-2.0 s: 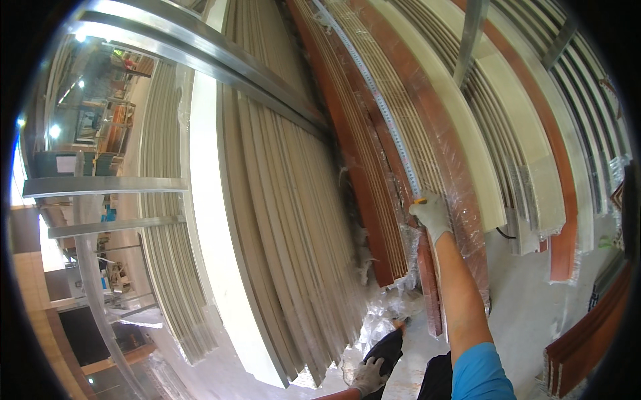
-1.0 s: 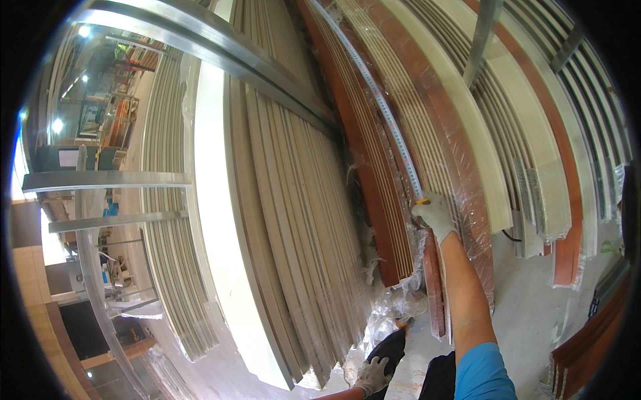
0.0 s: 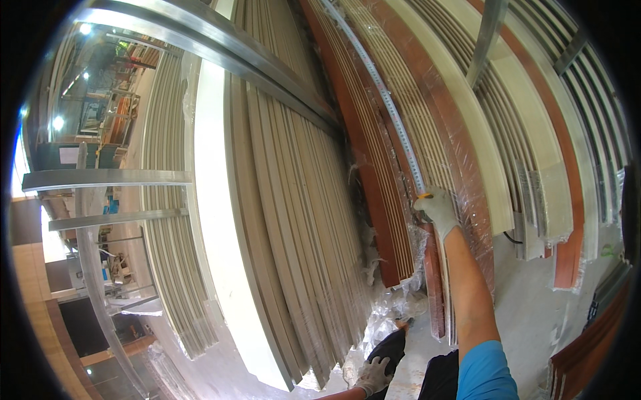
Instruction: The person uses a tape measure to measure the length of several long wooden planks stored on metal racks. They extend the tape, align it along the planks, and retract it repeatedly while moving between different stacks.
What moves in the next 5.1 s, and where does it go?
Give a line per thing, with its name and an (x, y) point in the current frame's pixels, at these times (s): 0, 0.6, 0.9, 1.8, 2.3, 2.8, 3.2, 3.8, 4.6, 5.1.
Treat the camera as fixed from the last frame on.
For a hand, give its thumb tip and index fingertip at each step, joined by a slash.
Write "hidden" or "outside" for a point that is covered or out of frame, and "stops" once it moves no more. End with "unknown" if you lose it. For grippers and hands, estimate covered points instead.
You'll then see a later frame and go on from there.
yellow and black tape measure: (425, 199) (424, 205) (423, 207) (423, 206) (423, 204) (421, 216) (420, 227) (423, 218) (421, 226) (421, 221)
right hand: (417, 204)/(420, 193) (417, 211)/(418, 202) (418, 213)/(419, 202) (416, 212)/(419, 195) (417, 210)/(419, 194) (415, 221)/(413, 211) (414, 232)/(412, 222) (417, 224)/(420, 208) (414, 231)/(412, 219) (414, 225)/(415, 210)

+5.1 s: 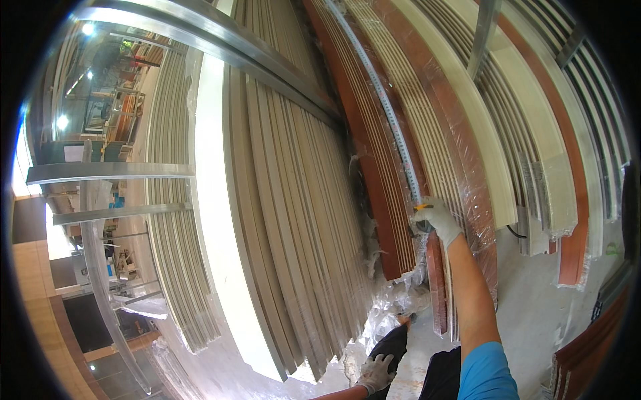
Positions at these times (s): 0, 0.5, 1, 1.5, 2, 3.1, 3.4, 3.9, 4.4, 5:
yellow and black tape measure: (423, 212) (423, 220) (431, 227) (457, 322) (473, 360) (478, 351) (479, 331) (495, 245) (470, 359) (467, 376)
left hand: (394, 373)/(391, 355) (394, 373)/(392, 356) (394, 372)/(390, 356) (446, 230)/(433, 223) (431, 191)/(443, 195) (445, 220)/(459, 221) (442, 214)/(459, 215) (455, 159)/(459, 161) (457, 197)/(462, 204) (409, 117)/(413, 119)
right hand: (415, 217)/(417, 201) (418, 227)/(415, 218) (424, 234)/(429, 225) (448, 324)/(458, 311) (461, 361)/(471, 347) outside outside outside (455, 362)/(465, 346) (450, 375)/(462, 363)

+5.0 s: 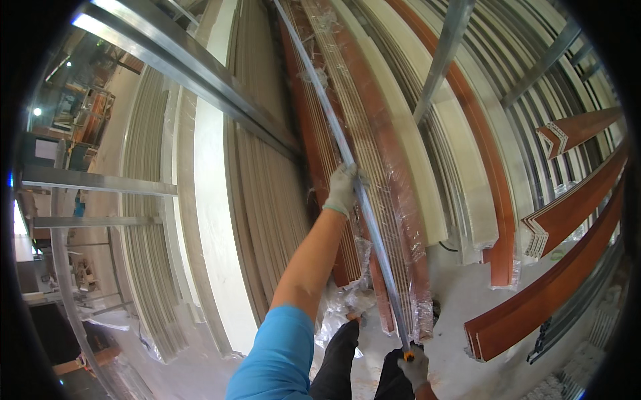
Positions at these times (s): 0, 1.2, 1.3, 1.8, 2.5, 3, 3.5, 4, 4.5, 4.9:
yellow and black tape measure: (409, 356) (382, 314) (381, 303) (361, 234) (353, 198) (352, 196) (353, 197) (354, 201) (354, 211) (355, 224)
left hand: (355, 164)/(358, 166) (339, 155)/(343, 155) (341, 156)/(345, 156) (346, 240)/(336, 233) (350, 360)/(341, 348) (348, 358)/(342, 347) (350, 358)/(344, 348) (355, 360)/(345, 348) stops
right hand: (399, 362)/(408, 352) (376, 324)/(384, 313) (374, 311)/(382, 302) (354, 237)/(361, 228) (345, 193)/(350, 188) (346, 192)/(348, 187) (348, 192)/(348, 187) (347, 195)/(348, 191) (347, 207)/(347, 205) (348, 221)/(348, 217)

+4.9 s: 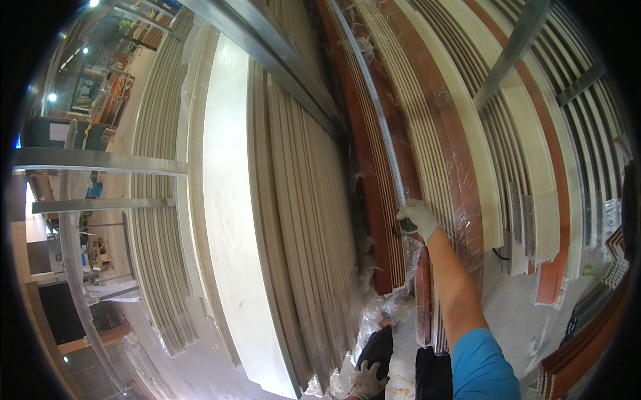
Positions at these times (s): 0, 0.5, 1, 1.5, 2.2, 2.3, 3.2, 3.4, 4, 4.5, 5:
yellow and black tape measure: (407, 220) (407, 221) (410, 200) (411, 199) (412, 195) (412, 195) (413, 202) (412, 205) (411, 215) (410, 206) (414, 193)
right hand: (400, 216)/(399, 211) (399, 215)/(399, 209) (401, 193)/(400, 186) (402, 193)/(402, 182) (404, 187)/(403, 178) (405, 187)/(404, 178) (405, 195)/(403, 190) (404, 198)/(404, 195) (404, 207)/(402, 203) (402, 199)/(401, 194) (406, 185)/(406, 178)

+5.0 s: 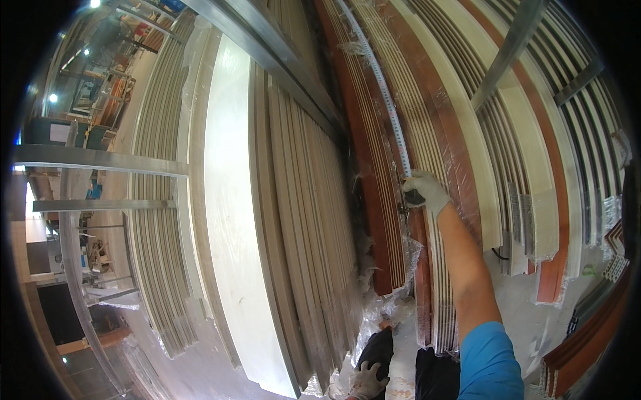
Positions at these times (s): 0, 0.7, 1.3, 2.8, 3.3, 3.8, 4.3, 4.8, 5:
yellow and black tape measure: (413, 193) (413, 194) (411, 202) (409, 229) (426, 284) (456, 398) (470, 380) outside outside
left hand: (389, 379)/(379, 364) (390, 379)/(380, 363) (391, 379)/(380, 363) (390, 380)/(380, 364) (400, 365)/(388, 349) (431, 280)/(432, 280) (438, 264)/(449, 269) (468, 300)/(470, 301) (493, 360)/(496, 362)
right hand: (405, 185)/(405, 178) (406, 187)/(405, 183) (404, 195)/(402, 191) (402, 226)/(401, 218) (417, 288)/(424, 284) outside/(455, 387) outside outside outside

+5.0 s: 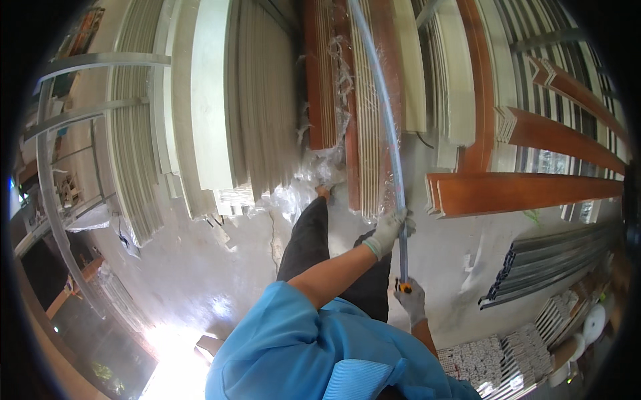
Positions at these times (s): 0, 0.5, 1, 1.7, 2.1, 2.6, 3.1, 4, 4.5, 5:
yellow and black tape measure: (404, 286) (399, 311) (384, 264) (382, 222) (404, 291) (397, 238) (395, 259) (390, 250) (393, 237) hidden
left hand: (404, 210)/(409, 216) (380, 122)/(385, 129) (381, 183)/(386, 189) (363, 101)/(368, 109) (363, 74)/(370, 80) (399, 179)/(404, 182) (393, 147)/(397, 154) (383, 109)/(389, 115) (389, 189)/(391, 186) (357, 186)/(353, 183)
right hand: (395, 293)/(402, 280) (385, 318)/(392, 308) (371, 269)/(377, 261) (384, 297)/(387, 290) (384, 293)/(387, 286) (383, 247)/(391, 235) (381, 268)/(389, 258) (375, 258)/(381, 248) (383, 243)/(399, 225) (410, 213)/(424, 205)

